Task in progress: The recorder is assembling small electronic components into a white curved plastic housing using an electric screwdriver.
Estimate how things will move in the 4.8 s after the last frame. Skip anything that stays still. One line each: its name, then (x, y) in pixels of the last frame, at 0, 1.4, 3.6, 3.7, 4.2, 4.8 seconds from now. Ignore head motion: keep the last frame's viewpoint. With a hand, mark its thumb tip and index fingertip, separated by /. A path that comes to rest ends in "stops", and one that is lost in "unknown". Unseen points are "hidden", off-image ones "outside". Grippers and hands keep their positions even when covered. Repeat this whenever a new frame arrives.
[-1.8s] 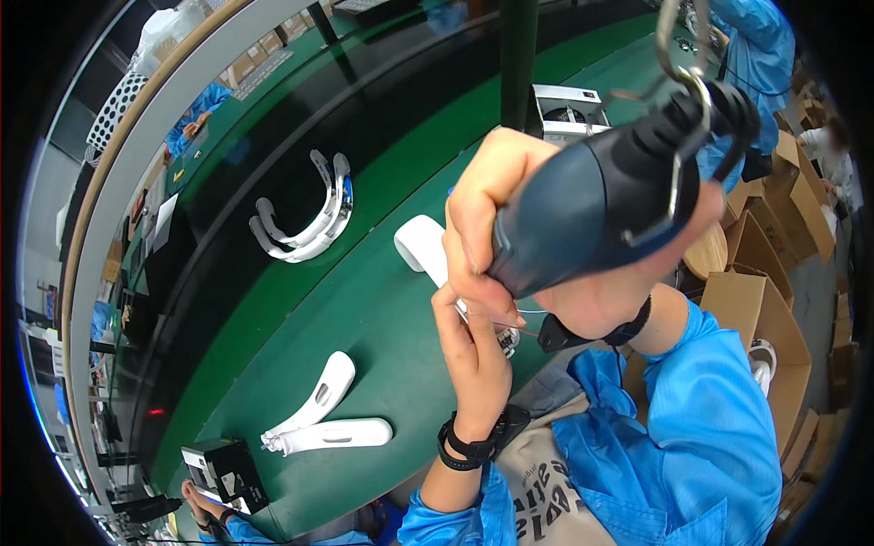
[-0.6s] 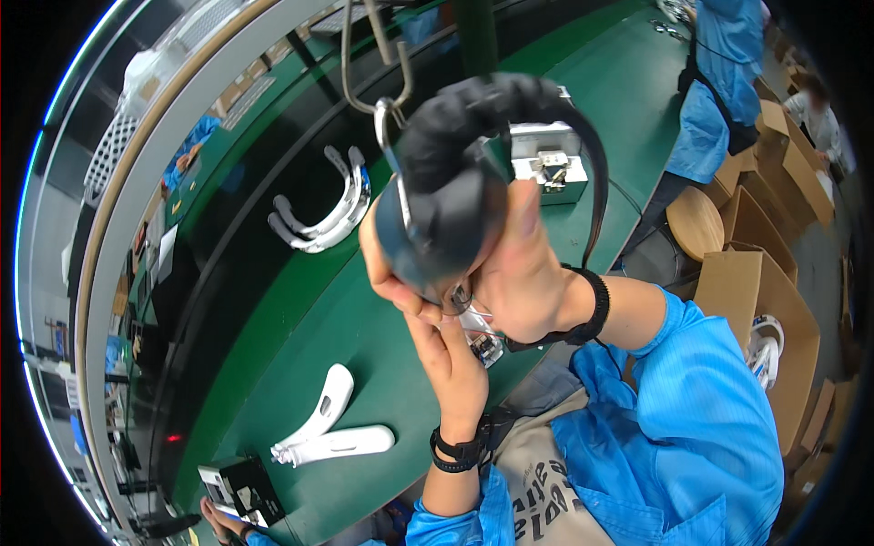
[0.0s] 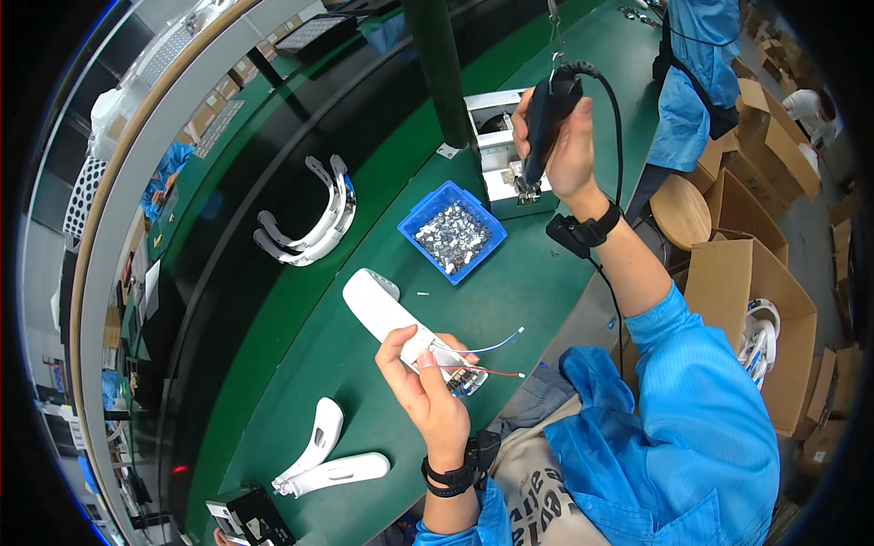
black electric screwdriver: (548, 120) (494, 287) (495, 112) stops
white curved housing with wires: (403, 332) (415, 300) (369, 170) stops
stacked pair of white curved housings: (325, 229) (325, 229) (405, 129) (416, 130) (379, 125) (460, 289)
left hand: (424, 350)/(408, 324) (451, 338)/(428, 309) (408, 149)/(382, 117) (424, 147)/(400, 128) (379, 162)/(359, 152) (490, 400)/(470, 358)
right hand: (593, 96)/(520, 112) (666, 261)/(442, 288) (521, 322)/(510, 302) (515, 327)/(508, 316) (514, 320)/(505, 308) (478, 413)/(449, 330)

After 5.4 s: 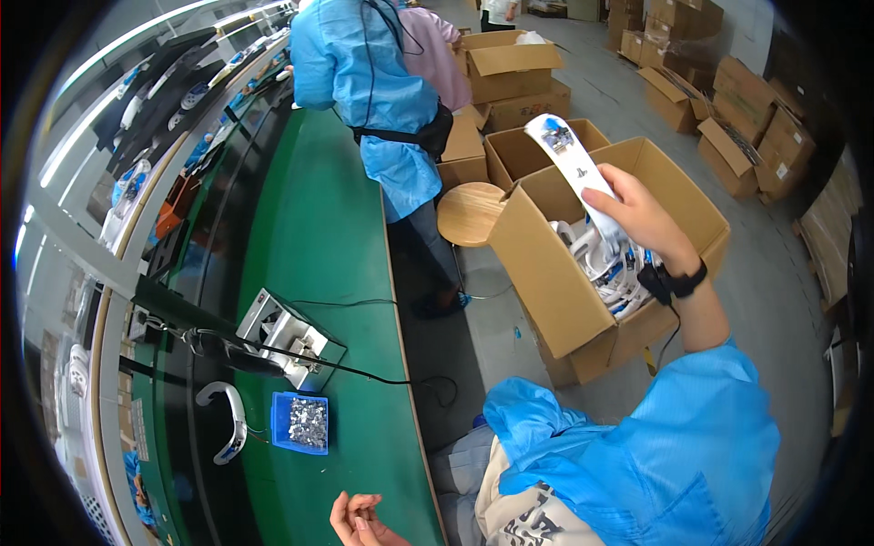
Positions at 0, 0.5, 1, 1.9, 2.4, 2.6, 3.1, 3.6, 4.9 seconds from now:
stacked pair of white curved housings: (580, 177) (585, 234) hidden hidden hidden hidden hidden hidden hidden
white two-piece curved housing: outside outside outside outside outside outside (337, 535) outside outside
left hand: (357, 513)/(343, 494) (346, 530)/(336, 511) outside outside outside outside outside/(347, 542) outside outside/(328, 542)
right hand: (586, 191)/(584, 192) (579, 254)/(590, 239) (439, 341)/(429, 342) outside outside outside (341, 539)/(321, 532) (363, 544)/(346, 542) (335, 541)/(308, 543)

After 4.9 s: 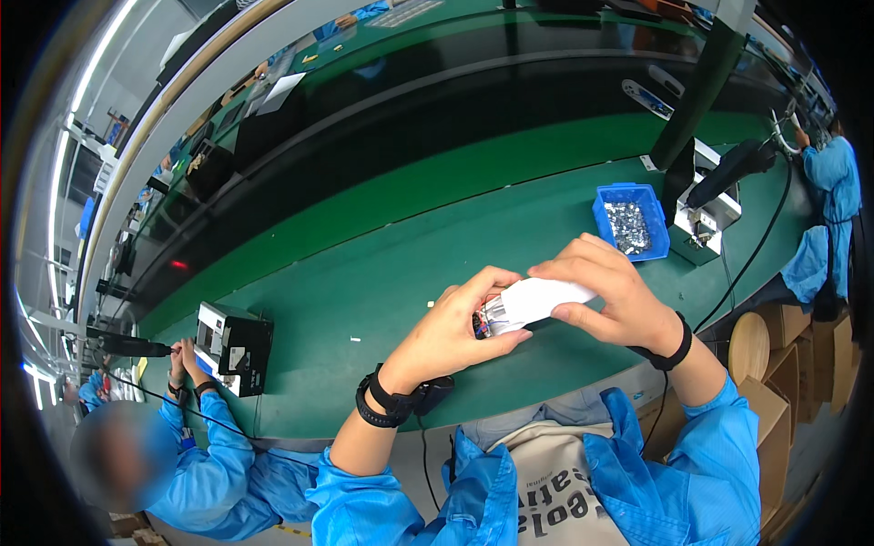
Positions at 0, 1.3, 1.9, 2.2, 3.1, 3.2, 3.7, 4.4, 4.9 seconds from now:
white two-piece curved housing: (530, 303) (514, 255) (584, 262) (599, 262) (621, 276) (621, 272) (621, 271) (591, 268) (602, 256)
left hand: (525, 340)/(522, 290) (476, 281)/(504, 304) (562, 269)/(593, 281) (574, 272)/(601, 280) (615, 302)/(622, 284) (606, 296)/(620, 281) (599, 292)/(602, 286) (572, 285)/(572, 281) (587, 299)/(589, 262)
right hand: (555, 313)/(539, 273) (569, 275)/(564, 227) (604, 329)/(612, 291) (598, 350)/(604, 332) (642, 245)/(610, 238) (621, 248)/(593, 259) (609, 258)/(590, 261) (618, 236)/(616, 230) (660, 238)/(655, 236)

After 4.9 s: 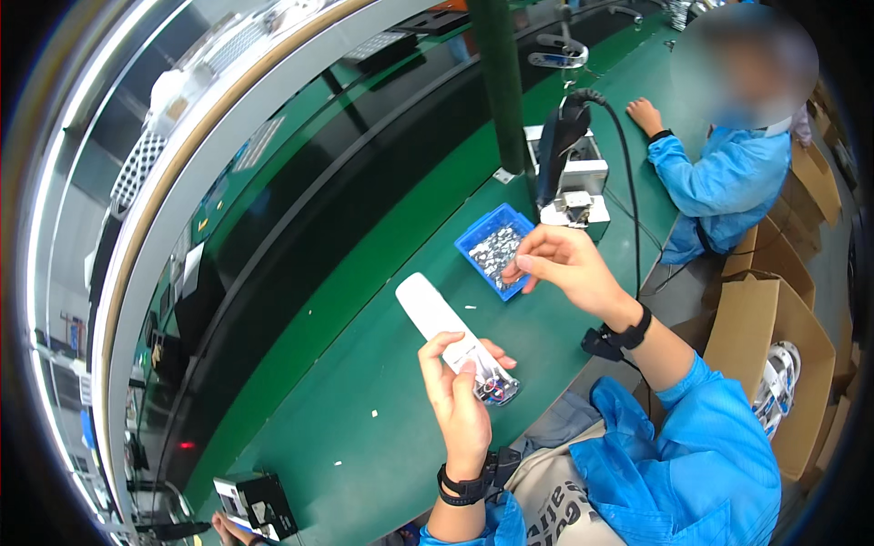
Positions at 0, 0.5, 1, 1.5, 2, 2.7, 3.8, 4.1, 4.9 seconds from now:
black electric screwdriver: (560, 143) (560, 143) (560, 143) (560, 143) (612, 159) (634, 188) (516, 263) (462, 256) (609, 162)
white two-piece curved housing: (451, 332) (448, 330) (450, 328) (447, 333) (446, 339) (456, 328) (435, 315) (503, 384) (454, 330)
small metal clip: (516, 263) (465, 361) (472, 352) hidden hidden hidden hidden hidden hidden
right hand: (522, 262)/(517, 262) (489, 361)/(477, 353) (492, 353)/(480, 333) (568, 190)/(606, 133) (590, 145)/(592, 140) (631, 160)/(614, 155) (443, 340)/(443, 285) (392, 345)/(413, 321) (587, 140)/(591, 147)

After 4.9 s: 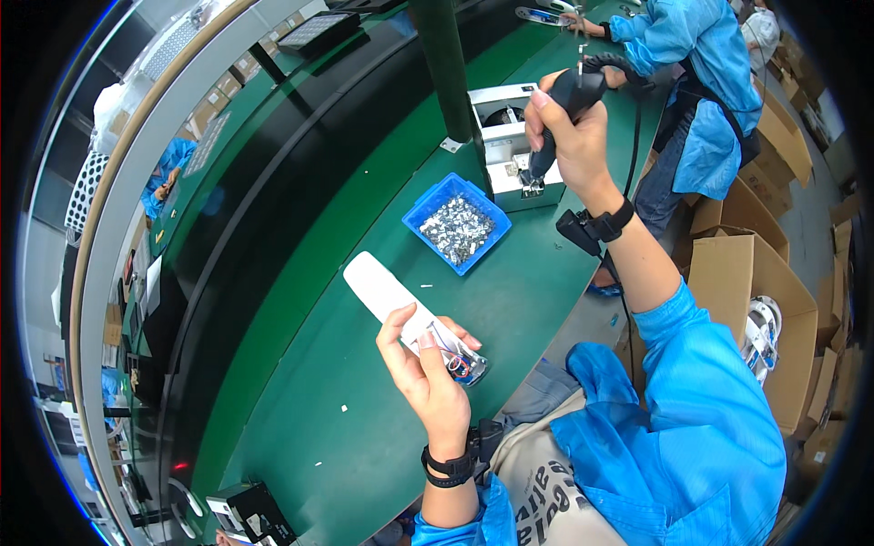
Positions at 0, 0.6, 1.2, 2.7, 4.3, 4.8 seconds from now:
black electric screwdriver: (560, 116) (572, 133) (521, 234) (383, 247) (517, 95) (517, 95)
white two-piece curved housing: (406, 314) (412, 310) (411, 294) (382, 285) (297, 250) (297, 250)
left hand: (426, 333)/(410, 306) (443, 333)/(413, 303) (457, 323)/(427, 294) (442, 323)/(420, 297) (228, 274)/(239, 249) (242, 445)/(230, 386)
right hand: (533, 94)/(539, 102) (562, 98)/(555, 105) (537, 215)/(493, 206) (316, 318)/(332, 288) (454, 338)/(447, 334) (454, 343)/(447, 338)

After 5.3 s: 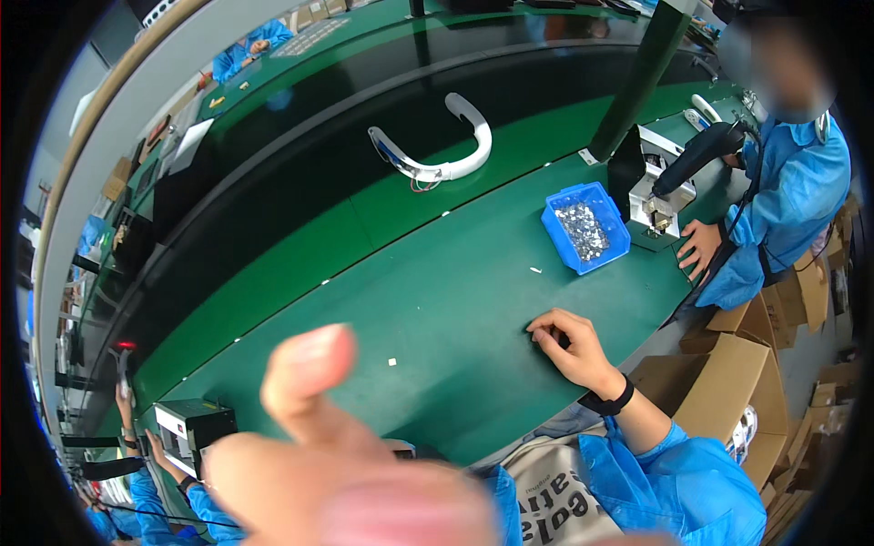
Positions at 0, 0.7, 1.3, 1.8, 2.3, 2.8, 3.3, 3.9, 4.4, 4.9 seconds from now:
left hand: (237, 448)/(417, 535) (540, 382)/(547, 246) (469, 396)/(493, 357) (583, 297)/(589, 289) (595, 321)/(578, 329) (597, 318)/(575, 333) (626, 393)/(608, 395) (611, 390)/(594, 393) (603, 314)/(596, 340) (565, 292)/(564, 321)
right hand: (540, 334)/(533, 329) (552, 325)/(544, 312) (550, 319)/(553, 295) (585, 316)/(580, 302) (598, 331)/(597, 321) (643, 287)/(653, 283) (582, 308)/(575, 319) (549, 306)/(539, 308) (606, 323)/(601, 318) (577, 307)/(571, 302)

